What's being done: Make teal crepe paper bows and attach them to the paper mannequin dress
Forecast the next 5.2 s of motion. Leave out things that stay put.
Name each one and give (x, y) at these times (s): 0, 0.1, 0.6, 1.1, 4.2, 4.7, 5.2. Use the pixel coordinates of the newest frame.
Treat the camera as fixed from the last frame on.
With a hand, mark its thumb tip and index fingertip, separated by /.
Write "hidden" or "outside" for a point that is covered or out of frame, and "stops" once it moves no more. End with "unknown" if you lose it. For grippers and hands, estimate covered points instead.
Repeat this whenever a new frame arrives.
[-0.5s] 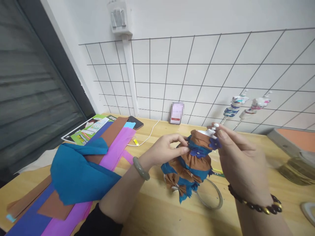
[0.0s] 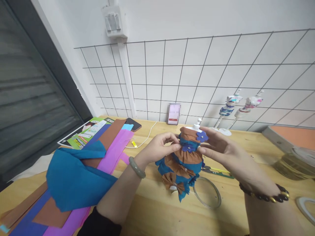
small mannequin in a brown and teal paper dress: (185, 161) (184, 161) (184, 157) (177, 147) (163, 142) stops
left hand: (181, 146)/(178, 146) (181, 146)/(178, 146) (179, 143)/(177, 145) (173, 136)/(174, 137) (152, 123)/(154, 124) (153, 125)/(159, 112) (155, 127)/(171, 116)
right hand: (200, 148)/(197, 129) (199, 148)/(195, 139) (193, 145)/(194, 146) (187, 139)/(186, 137) (231, 156)/(233, 165) (209, 143)/(209, 148) (173, 138)/(171, 137)

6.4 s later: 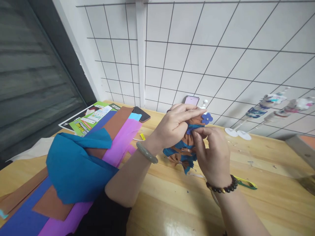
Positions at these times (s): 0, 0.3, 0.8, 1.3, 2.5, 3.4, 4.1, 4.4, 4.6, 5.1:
left hand: (185, 120)/(213, 113) (184, 121)/(212, 114) (183, 120)/(210, 113) (183, 120)/(210, 112) (182, 121)/(207, 114) (197, 110)/(199, 99) (205, 104)/(199, 97) (176, 124)/(173, 113) (161, 152)/(160, 142) (161, 174)/(163, 172)
right hand: (196, 135)/(194, 134) (195, 135)/(194, 134) (196, 135)/(198, 135) (193, 134)/(196, 135) (209, 130)/(202, 132) (225, 194)/(218, 193) (236, 217)/(225, 213) (238, 217)/(225, 213) (236, 218)/(225, 215) (242, 206)/(227, 193)

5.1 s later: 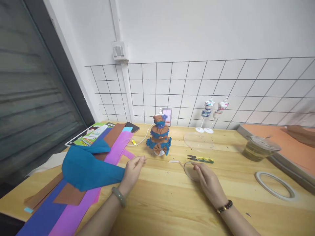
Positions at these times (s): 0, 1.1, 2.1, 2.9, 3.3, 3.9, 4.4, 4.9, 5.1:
left hand: (144, 157)/(147, 159) (145, 158)/(147, 168) (142, 153)/(146, 160) (159, 110)/(157, 104) (164, 109)/(165, 110) (166, 110)/(168, 112) (165, 110)/(167, 111) (163, 110)/(165, 108) (162, 110)/(163, 106)
right hand: (196, 168)/(191, 165) (204, 143)/(205, 140) (181, 123)/(179, 126) (171, 119)/(169, 119) (170, 120)/(171, 118) (170, 121)/(170, 120) (170, 121)/(168, 121) (176, 116)/(173, 119) (175, 117)/(171, 119)

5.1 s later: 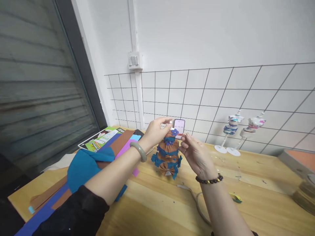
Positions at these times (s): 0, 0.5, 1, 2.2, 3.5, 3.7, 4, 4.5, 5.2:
small mannequin in a brown and teal paper dress: (168, 153) (164, 161) stops
left hand: (172, 124)/(174, 120) (173, 139)/(177, 134) (169, 142)/(175, 141) (164, 145)/(170, 149) (164, 149)/(169, 152) (163, 149)/(169, 152) (163, 149)/(169, 152) (161, 151)/(166, 156) (161, 150)/(165, 153)
right hand: (187, 134)/(183, 136) (181, 137)/(176, 140) (174, 141)/(173, 150) (169, 144)/(168, 154) (171, 144)/(169, 159) (170, 145)/(167, 158) (169, 146)/(167, 158) (167, 148)/(166, 159) (168, 147)/(164, 158)

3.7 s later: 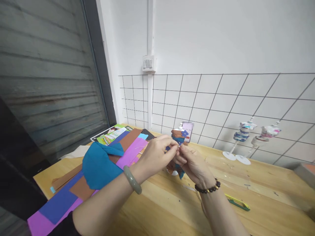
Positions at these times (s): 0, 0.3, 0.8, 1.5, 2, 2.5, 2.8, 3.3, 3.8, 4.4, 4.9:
left hand: (175, 147)/(180, 150) (175, 147)/(180, 151) (173, 148)/(177, 153) (173, 147)/(177, 151) (173, 148)/(178, 151) (172, 147)/(175, 150) (172, 149)/(176, 152) (172, 148)/(176, 152) (170, 149)/(173, 154) (171, 147)/(174, 152) (165, 146)/(171, 151)

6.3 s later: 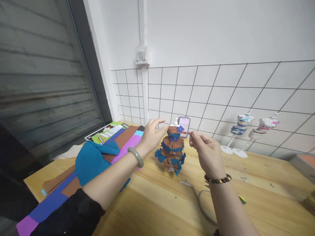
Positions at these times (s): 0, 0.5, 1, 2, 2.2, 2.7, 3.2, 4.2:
left hand: (168, 126)/(167, 123) (180, 122)/(176, 108) (181, 127)/(179, 109) (180, 130)/(179, 111) (181, 130)/(179, 110) (182, 130)/(178, 108) (180, 126)/(176, 109) (146, 152)/(145, 157)
right hand: (193, 133)/(188, 134) (186, 134)/(190, 126) (186, 131)/(183, 130) (183, 133)/(180, 130) (183, 132)/(180, 130) (184, 132)/(183, 129) (192, 129)/(190, 128) (216, 125)/(213, 144)

